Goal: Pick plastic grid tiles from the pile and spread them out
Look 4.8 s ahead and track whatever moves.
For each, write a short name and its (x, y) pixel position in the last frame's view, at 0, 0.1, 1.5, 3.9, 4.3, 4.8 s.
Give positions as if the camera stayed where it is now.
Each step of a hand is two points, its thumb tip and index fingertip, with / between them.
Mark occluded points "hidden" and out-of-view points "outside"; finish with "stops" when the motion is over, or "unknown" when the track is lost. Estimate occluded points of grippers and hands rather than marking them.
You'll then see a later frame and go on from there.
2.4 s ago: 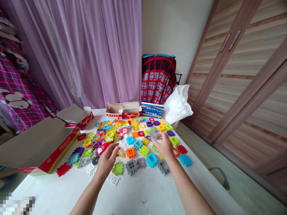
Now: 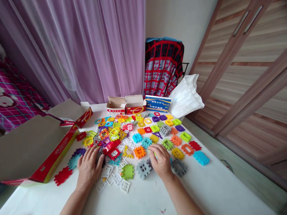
left hand: (101, 156)/(100, 148) (104, 157)/(105, 149) (105, 162)/(107, 159) (122, 130)/(122, 126) (116, 164)/(114, 148) (113, 152)/(111, 149)

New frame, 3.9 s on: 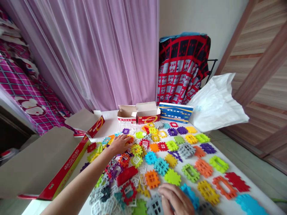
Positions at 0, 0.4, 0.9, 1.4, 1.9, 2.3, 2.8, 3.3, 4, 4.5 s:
red plastic separator tool: (127, 175) (127, 175) (122, 173) (80, 191) (85, 192) stops
pale blue solid tile: (82, 180) (82, 180) (82, 180) (83, 181) (84, 182) (79, 179) (131, 190) (143, 200) (180, 169) (195, 164)
left hand: (132, 144)/(133, 138) (124, 189)/(123, 167) (121, 173)/(119, 168) (82, 193)/(78, 193) (78, 189)/(84, 180) (83, 173)/(85, 171) (130, 188)/(128, 187) (143, 196)/(142, 194) (145, 161)/(158, 154) (147, 158)/(157, 155)

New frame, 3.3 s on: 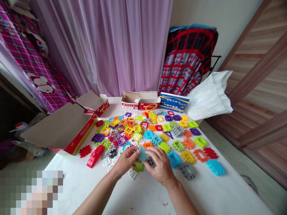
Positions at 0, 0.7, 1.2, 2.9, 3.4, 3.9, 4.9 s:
pale blue solid tile: (142, 155) (170, 138) (182, 135) (166, 111) (164, 111) stops
left hand: (142, 152)/(141, 153) (143, 137)/(154, 133) (145, 135)/(153, 134) unknown
right hand: (147, 159)/(146, 152) (171, 145)/(173, 139) (182, 143)/(184, 138) (167, 110)/(170, 110) (164, 111)/(165, 113) (152, 114)/(152, 114) (152, 115)/(150, 114)

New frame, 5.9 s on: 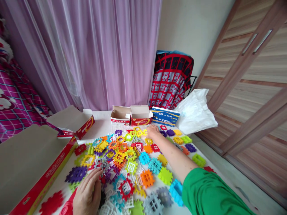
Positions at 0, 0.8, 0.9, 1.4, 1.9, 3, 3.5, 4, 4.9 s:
yellow grid tile: hidden hidden hidden hidden hidden (140, 134) (139, 134) (174, 132) (180, 138)
left hand: (99, 180)/(102, 174) (101, 181)/(104, 172) (102, 181)/(104, 172) (102, 181)/(103, 172) (101, 181)/(103, 172) (102, 179)/(104, 172) (102, 177)/(104, 168) stops
right hand: (145, 137)/(146, 131) (183, 141)/(175, 134) (183, 141)/(175, 135) (179, 143)/(173, 133) (174, 140)/(172, 133) (166, 132)/(165, 131) (142, 139)/(138, 132) (176, 136)/(170, 129) (184, 140)/(176, 134)

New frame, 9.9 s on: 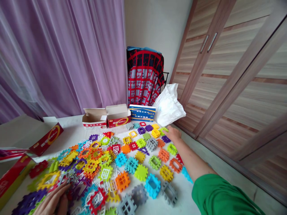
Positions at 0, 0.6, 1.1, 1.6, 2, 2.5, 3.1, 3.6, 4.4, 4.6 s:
lime green frame tile: (105, 141) (105, 141) (105, 141) (105, 141) (105, 141) (102, 141) (103, 143) (126, 134) (171, 147) (165, 153)
right hand: (163, 130)/(167, 130) (161, 132)/(164, 128) (161, 135)/(163, 129) (151, 125)/(148, 121) (107, 144)/(105, 143) (107, 137)/(107, 138) (108, 148)/(109, 140) (128, 137)/(129, 128) (170, 150)/(170, 143) (164, 157)/(164, 150)

